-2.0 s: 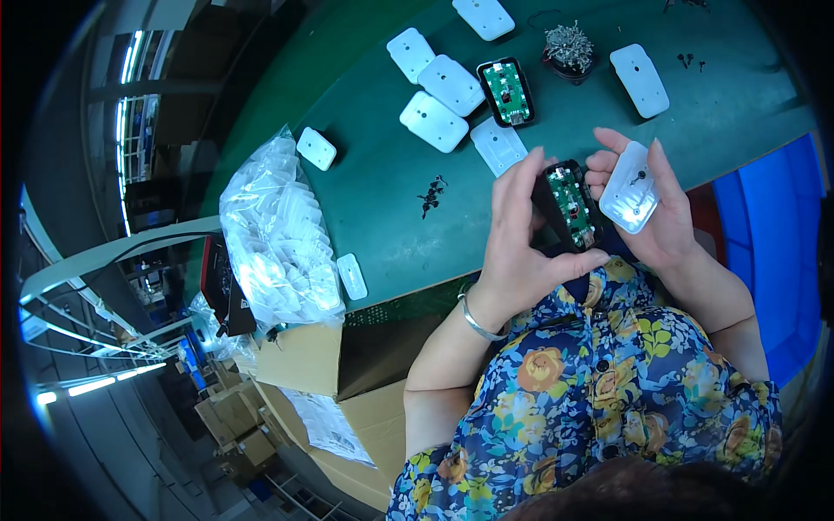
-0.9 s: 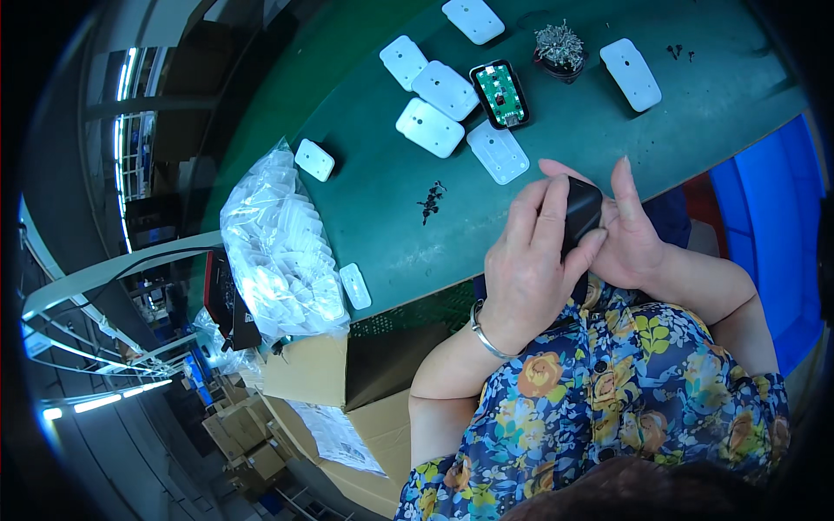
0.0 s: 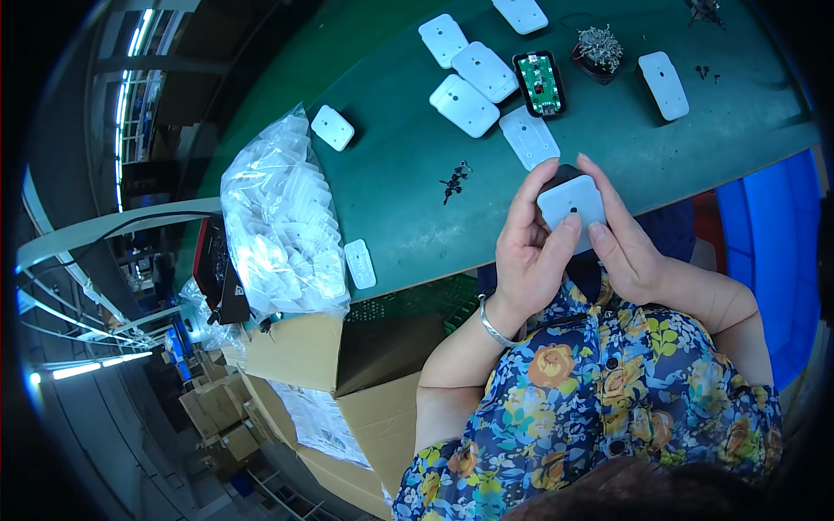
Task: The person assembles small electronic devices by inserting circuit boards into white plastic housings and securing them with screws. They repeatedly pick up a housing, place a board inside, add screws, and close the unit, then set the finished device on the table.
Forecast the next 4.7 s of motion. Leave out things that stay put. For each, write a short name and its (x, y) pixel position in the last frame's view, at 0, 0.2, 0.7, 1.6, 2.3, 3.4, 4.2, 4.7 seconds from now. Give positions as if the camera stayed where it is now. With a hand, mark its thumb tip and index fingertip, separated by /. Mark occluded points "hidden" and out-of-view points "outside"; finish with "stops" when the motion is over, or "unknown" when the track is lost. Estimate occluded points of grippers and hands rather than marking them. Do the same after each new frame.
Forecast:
white plastic cover: (572, 212) (567, 213) (419, 187) (336, 172) (322, 186) stops
black housing with green circuit board: (538, 85) (538, 85) (538, 85) (538, 85) (538, 85) (579, 161) (560, 162) (560, 162)
left hand: (574, 222)/(546, 159) (571, 221)/(546, 164) (419, 187)/(397, 154) (337, 172)/(309, 174) (550, 131)/(513, 49) (574, 205)/(571, 138) (468, 169)/(457, 160) (471, 159)/(469, 150)
right hand: (596, 227)/(581, 161) (591, 228)/(578, 161) (419, 174)/(402, 151) (600, 181)/(590, 166) (623, 184)/(617, 174) (713, 86)/(710, 80) (523, 234)/(521, 224) (552, 249)/(548, 241)

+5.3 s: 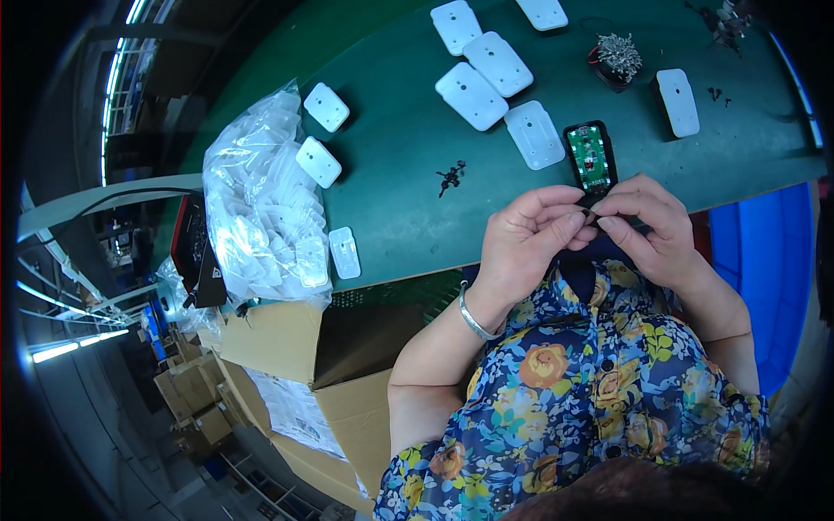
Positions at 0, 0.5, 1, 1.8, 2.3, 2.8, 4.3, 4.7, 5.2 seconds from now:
white plastic cover: (534, 134) (534, 134) (534, 134) (525, 131) (509, 193) (521, 206) (546, 232) stops
small black plastic button: (589, 215) (595, 229) (596, 226) hidden hidden hidden (564, 226) stops
left hand: (576, 216)/(581, 199) (587, 235)/(586, 223) (584, 224)/(590, 217) (550, 196)/(542, 157) (537, 224)/(504, 186) (530, 239)/(523, 216) (564, 259)/(553, 218) (564, 255)/(557, 218) (556, 240)/(553, 220)
right hand: (606, 221)/(602, 208) (609, 235)/(609, 224) (609, 226)/(612, 220) (624, 209)/(627, 199) (599, 224)/(602, 214) (575, 227)/(576, 216) (578, 228)/(579, 217) (579, 228)/(586, 221) (579, 232)/(589, 230)

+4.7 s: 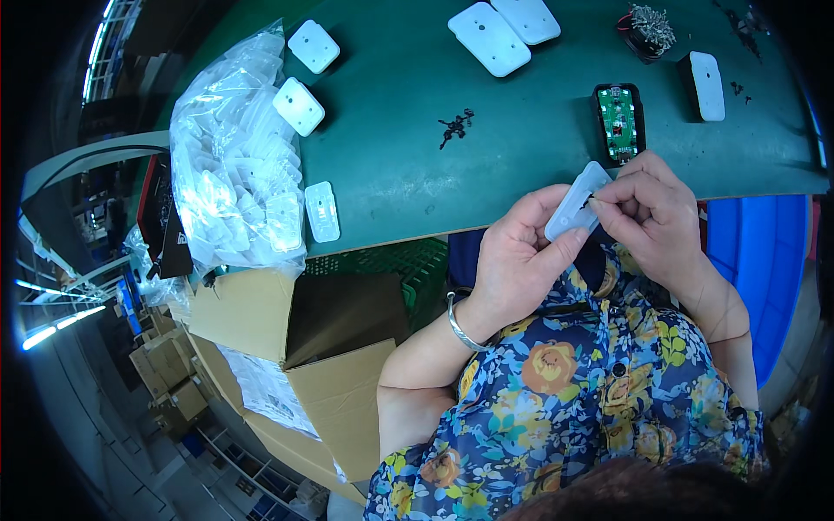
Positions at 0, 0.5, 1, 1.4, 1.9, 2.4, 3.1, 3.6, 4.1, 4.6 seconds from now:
black housing with green circuit board: (619, 124) (619, 124) (619, 124) (619, 124) (612, 137) (608, 186) (649, 185) (642, 188) (592, 152) (565, 158)
white plastic cover: (579, 203) (577, 202) (598, 215) (668, 204) (673, 162) (671, 194) (673, 193) (645, 190) (611, 187) (578, 196)
small black plastic button: (588, 202) (586, 205) (604, 214) (673, 205) (672, 158) (664, 186) hidden hidden hidden hidden
left hand: (583, 233)/(576, 191) (575, 216)/(572, 192) (585, 223)/(587, 198) (651, 221)/(647, 177) (596, 184)/(594, 88) (574, 182)/(565, 127) (643, 221)/(650, 153) (628, 227)/(632, 126) (595, 204)/(550, 117) (575, 206)/(545, 131)
right hand: (601, 205)/(610, 198) (601, 209)/(615, 207) (612, 231)/(621, 174) (710, 188)/(652, 137) (693, 130)/(645, 108) (682, 145)/(629, 138) (679, 146)/(602, 129) (676, 148)/(601, 128) (615, 202)/(591, 128) (589, 209)/(578, 136)

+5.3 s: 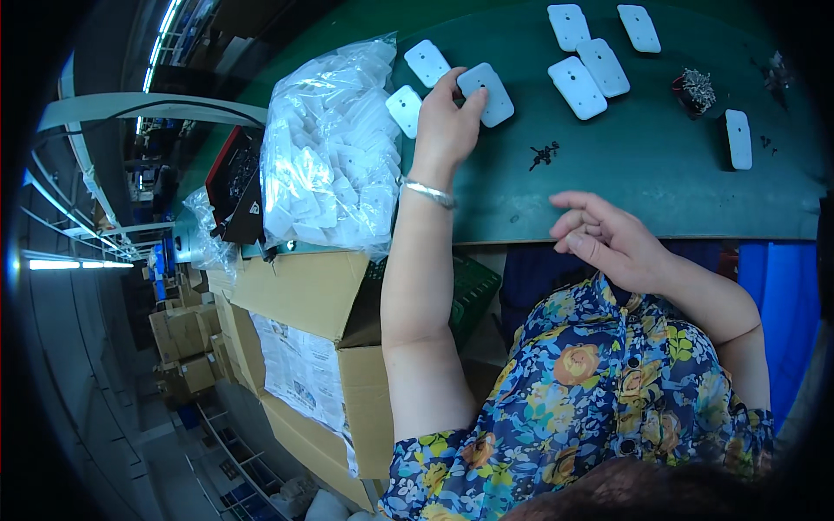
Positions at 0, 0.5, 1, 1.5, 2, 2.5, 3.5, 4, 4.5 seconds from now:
black housing with green circuit board: hidden hidden hidden (665, 197) (672, 189) (629, 174) (636, 163) stops
white plastic cover: (577, 89) (577, 89) (618, 143) (674, 194) (676, 188) (683, 190) (696, 221) (704, 217) (651, 252)
small black plastic button: hidden hidden hidden hidden hidden (673, 186) (678, 215) hidden hidden
left hand: (484, 92)/(464, 75) (564, 125)/(528, 64) (596, 179)/(598, 107) (642, 223)/(666, 149) (644, 228)/(665, 156) (610, 215)/(616, 174) (670, 263)/(687, 178) (681, 267)/(684, 167) (635, 278)/(650, 228)
right hand: (575, 237)/(559, 203) (620, 243)/(603, 230) (665, 201)/(659, 160) (669, 186)/(643, 159) (679, 187)/(653, 161) (692, 194)/(671, 168) (684, 225)/(688, 211) (744, 191)/(750, 186) (769, 168)/(772, 166)

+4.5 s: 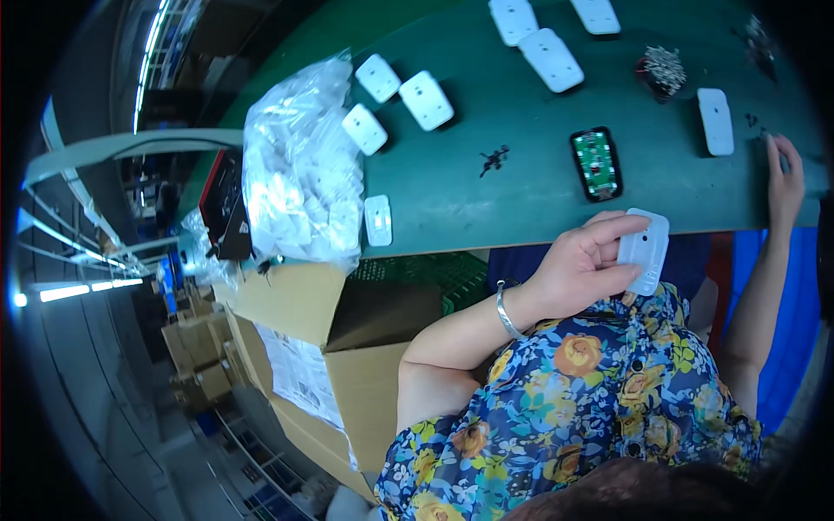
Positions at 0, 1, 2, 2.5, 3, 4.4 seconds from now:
white plastic cover: (642, 251) (581, 237) (560, 209) (573, 201) (589, 221) (611, 238)
small black plastic button: hidden (555, 130) (581, 192) (589, 207) (605, 211) hidden
left hand: (628, 277)/(643, 220) (578, 242)/(573, 203) (563, 220)/(558, 189) (578, 212)/(577, 199) (594, 215)/(596, 207) (607, 248)/(615, 211)
right hand: (771, 141)/(774, 138) (565, 124)/(562, 116) (585, 186)/(589, 181) (603, 202)/(601, 192) (614, 216)/(619, 206) (652, 237)/(645, 225)

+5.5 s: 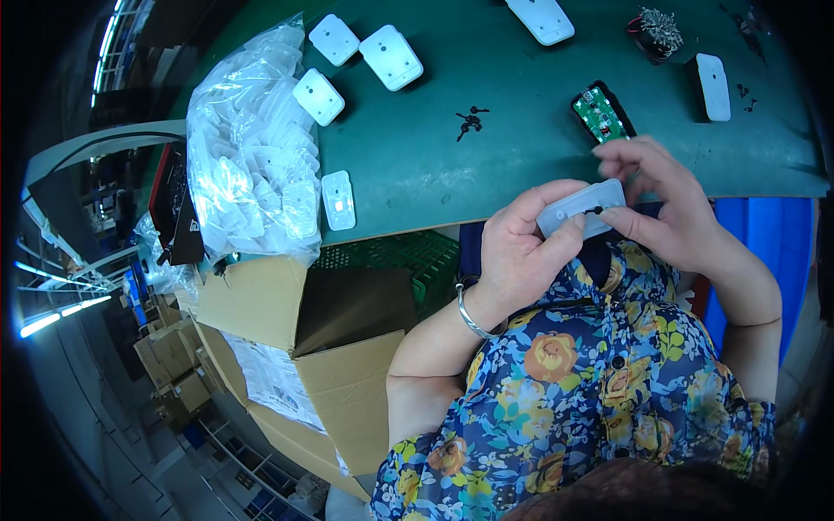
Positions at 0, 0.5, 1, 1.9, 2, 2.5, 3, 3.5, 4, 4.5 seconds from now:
black housing with green circuit board: (602, 116) (602, 116) (602, 116) (592, 175) (582, 172) (586, 180) (658, 162) (640, 163) (645, 175) (600, 138)
white plastic cover: (581, 212) (598, 204) (675, 163) (652, 171) (651, 172) (653, 175) (636, 197) (638, 194) (617, 184) (594, 174)
small black plastic button: (594, 210) (608, 202) (687, 159) (657, 159) (657, 160) (656, 165) hidden hidden hidden hidden
left hand: (577, 220)/(578, 186) (591, 212)/(597, 176) (599, 215)/(570, 132) (561, 172)/(549, 126) (553, 169)/(543, 129) (541, 160)/(543, 121) (632, 185)/(630, 129) (620, 186)/(616, 129) (624, 202)/(620, 127) (597, 194)/(576, 111)
right hand: (610, 210)/(606, 181) (646, 238)/(615, 154) (714, 142)/(654, 105) (675, 126)/(617, 122) (677, 127)/(619, 122) (688, 133)/(625, 126) (668, 140)/(598, 123) (667, 134)/(600, 127) (673, 140)/(593, 124) (610, 191)/(599, 126)

